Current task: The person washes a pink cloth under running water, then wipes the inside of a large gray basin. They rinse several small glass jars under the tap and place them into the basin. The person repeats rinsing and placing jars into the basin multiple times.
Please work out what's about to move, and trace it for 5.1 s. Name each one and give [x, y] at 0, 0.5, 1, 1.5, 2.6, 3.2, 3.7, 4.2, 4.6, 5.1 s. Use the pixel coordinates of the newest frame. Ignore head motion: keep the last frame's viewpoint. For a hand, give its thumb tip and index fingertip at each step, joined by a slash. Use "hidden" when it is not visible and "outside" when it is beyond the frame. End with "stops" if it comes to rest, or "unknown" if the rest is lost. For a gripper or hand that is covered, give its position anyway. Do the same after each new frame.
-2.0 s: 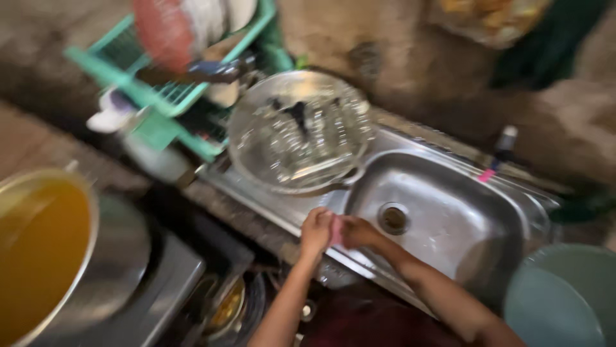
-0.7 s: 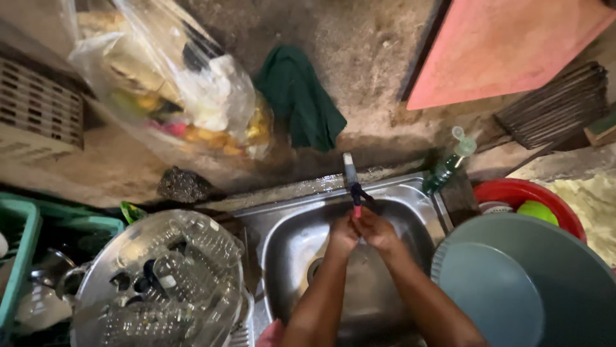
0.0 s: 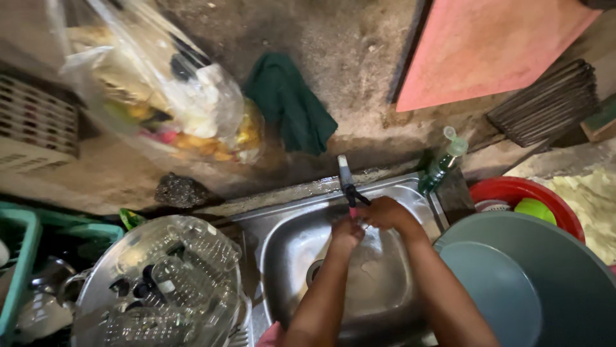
small clear bottle: [179, 284] [179, 284] [179, 284] [179, 284] [160, 325] [236, 320] [360, 313] [459, 319] [453, 315] [467, 251]
small clear bottle: [211, 245] [211, 245] [211, 245] [211, 245] [211, 243] [282, 309] [407, 317] [508, 322] [487, 333] [488, 242]
left hand: [355, 214]/[357, 213] [324, 240]/[327, 229] [297, 318]/[288, 299] outside outside outside outside/[329, 343] outside/[458, 314] [464, 342]/[458, 317] [473, 276]/[468, 246]
right hand: [359, 212]/[364, 217] [373, 191]/[379, 182] [310, 306]/[295, 286] outside/[254, 330] [206, 279]/[219, 241] outside/[256, 319] outside/[411, 315] outside/[520, 303] outside/[500, 326] [493, 264]/[498, 227]

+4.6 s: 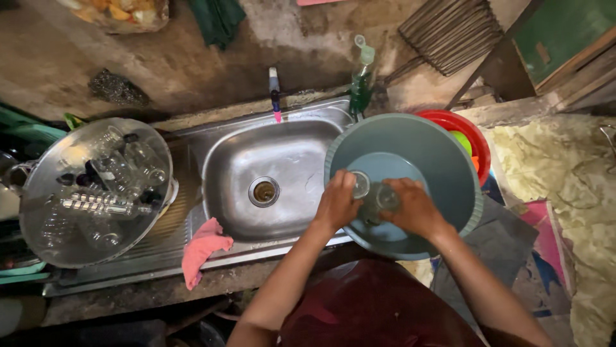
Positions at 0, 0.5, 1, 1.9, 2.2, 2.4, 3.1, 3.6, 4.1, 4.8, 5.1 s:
small clear bottle: [358, 188] [378, 141] [374, 131] [379, 130] [384, 130] [390, 129] [379, 132] [371, 135] [372, 133] [369, 138] [368, 136]
small clear bottle: [383, 200] [401, 138] [396, 132] [401, 137] [405, 135] [409, 137] [396, 138] [392, 135] [392, 138] [387, 138] [385, 137]
left hand: [359, 201]/[354, 179] [377, 157]/[374, 130] [373, 152]/[366, 121] [372, 161]/[370, 131] [372, 162]/[370, 132] [372, 161]/[371, 132] [372, 177]/[372, 153] [369, 164]/[374, 152] [368, 159]/[378, 133] [365, 151]/[371, 123] [364, 151]/[371, 124]
right hand: [383, 217]/[385, 184] [396, 149]/[403, 117] [396, 141]/[405, 110] [404, 141]/[406, 114] [406, 146]/[415, 113] [409, 146]/[420, 114] [402, 146]/[404, 115] [398, 147]/[400, 114] [400, 144]/[399, 119] [393, 148]/[392, 118] [395, 149]/[396, 114]

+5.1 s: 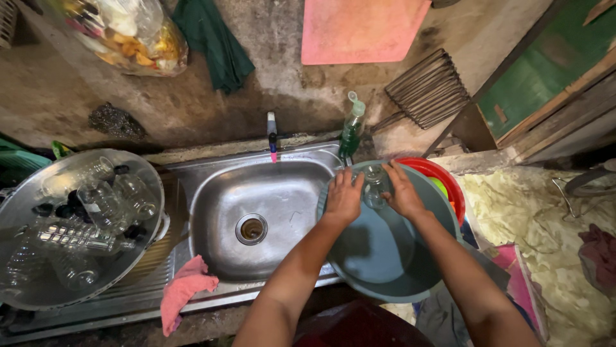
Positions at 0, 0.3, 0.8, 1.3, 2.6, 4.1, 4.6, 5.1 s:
pink cloth: [186, 289] [186, 289] [186, 289] [186, 289] [177, 321] [193, 278] [193, 278] hidden
large gray plastic basin: [389, 230] [389, 230] [389, 230] [389, 230] [389, 230] [413, 222] [335, 221] [242, 294]
small clear bottle: [358, 183] [359, 183] [360, 193] [360, 204] stops
small clear bottle: [374, 184] [375, 183] [382, 184] [390, 185] [390, 185] [401, 180] [341, 236] [341, 236]
left hand: [354, 197]/[361, 172] [353, 197]/[361, 172] [312, 199]/[302, 170] [157, 262]/[125, 254] [108, 332]/[94, 330] [376, 251]/[366, 241] [309, 285]/[307, 275] outside
right hand: [384, 196]/[385, 164] [381, 196]/[384, 163] [338, 171]/[331, 158] [194, 228]/[182, 221] [185, 294]/[179, 291] [371, 193]/[368, 175] [300, 214]/[284, 189] [275, 309]/[240, 312]

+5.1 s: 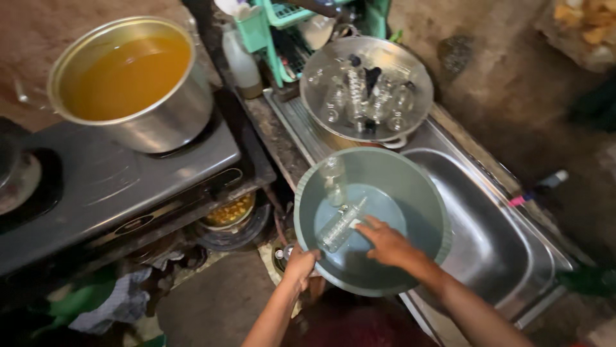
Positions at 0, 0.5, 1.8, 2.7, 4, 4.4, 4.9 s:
large gray plastic basin: [372, 221] [350, 207] [354, 197] stops
small clear bottle: [334, 181] [334, 181] [299, 170] [295, 157] [311, 177] [308, 179] [311, 190]
small clear bottle: [342, 226] [327, 209] [338, 154] [320, 154] [331, 162] [330, 166] [340, 191]
left hand: [318, 257]/[318, 242] [304, 233]/[271, 204] [307, 174]/[289, 156] [297, 164]/[288, 149] [313, 191]/[285, 173] [316, 194]/[323, 156] [322, 191]/[321, 165]
right hand: [369, 256]/[356, 224] [321, 223]/[307, 216] [333, 168]/[349, 135] [321, 174]/[335, 143] [335, 177]/[342, 146] [336, 173]/[331, 148] [345, 166]/[347, 152]

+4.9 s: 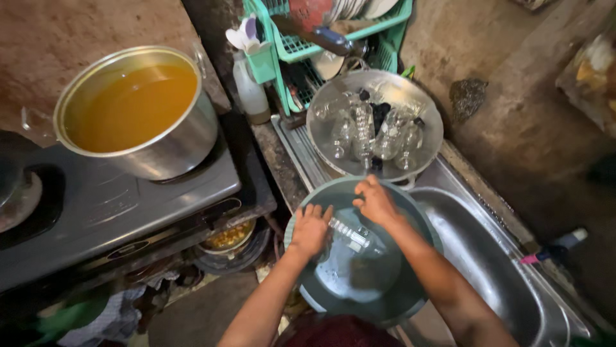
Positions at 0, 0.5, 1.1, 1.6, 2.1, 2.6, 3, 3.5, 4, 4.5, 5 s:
small clear bottle: [318, 231] [314, 220] [310, 223] stops
small clear bottle: [348, 234] [340, 209] [328, 207] [326, 204] stops
small clear bottle: [391, 133] [391, 133] [391, 133] [391, 133] [388, 130] [382, 184] [349, 225] [337, 230] stops
small clear bottle: [409, 145] [409, 145] [409, 145] [409, 145] [409, 145] [409, 145] [409, 145] [409, 145] [409, 145] [407, 143] [374, 179]
left hand: [329, 233]/[330, 205] [330, 232]/[325, 192] [329, 222]/[331, 199] [329, 219]/[329, 196] [328, 219]/[328, 196] [328, 222]/[326, 199] [331, 220]/[326, 199] [342, 228]/[323, 199] stops
right hand: [355, 206]/[357, 192] [345, 232]/[351, 198] [351, 202]/[346, 191] [367, 164]/[374, 139] [378, 155]/[389, 130] [392, 186]/[414, 165] [339, 237]/[353, 207] [340, 246]/[351, 214] [388, 168]/[398, 145] [397, 154]/[407, 126] [368, 188]/[391, 154]

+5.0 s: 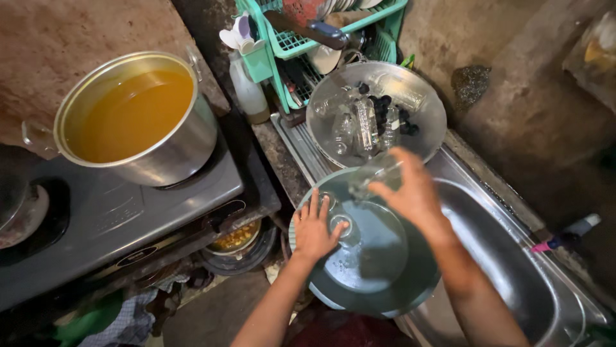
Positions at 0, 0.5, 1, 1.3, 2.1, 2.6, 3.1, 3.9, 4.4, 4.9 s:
small clear bottle: [343, 228] [347, 234] [346, 231] [344, 231] [346, 231] [349, 236] [349, 236] [346, 230] [347, 233] [352, 238]
small clear bottle: [377, 175] [354, 203] [352, 202] [350, 200] [352, 200] [353, 201] [352, 202] [350, 194] [349, 198] [354, 202]
small clear ribbed bottle: [367, 125] [367, 125] [367, 125] [366, 123] [390, 131] [375, 219] [374, 226] [371, 210] [371, 214] [375, 224]
small clear bottle with white label: [391, 129] [391, 129] [391, 129] [391, 129] [391, 129] [391, 129] [391, 129] [389, 125] [392, 131] [429, 168]
left hand: [346, 224]/[324, 197] [345, 230]/[345, 197] [344, 233]/[354, 205] [342, 232]/[351, 204] [345, 233]/[353, 204] [348, 236]/[362, 203] [350, 241]/[367, 221] [346, 234]/[364, 214] [347, 237]/[365, 217] [352, 241]/[370, 221]
right hand: [372, 186]/[393, 150] [355, 216]/[354, 185] [375, 176]/[372, 160] [362, 150]/[380, 129] [384, 167]/[390, 139] [379, 242]/[384, 212] [386, 228]/[385, 211] [375, 156]/[379, 135] [386, 150]/[400, 125] [434, 169]/[462, 140]

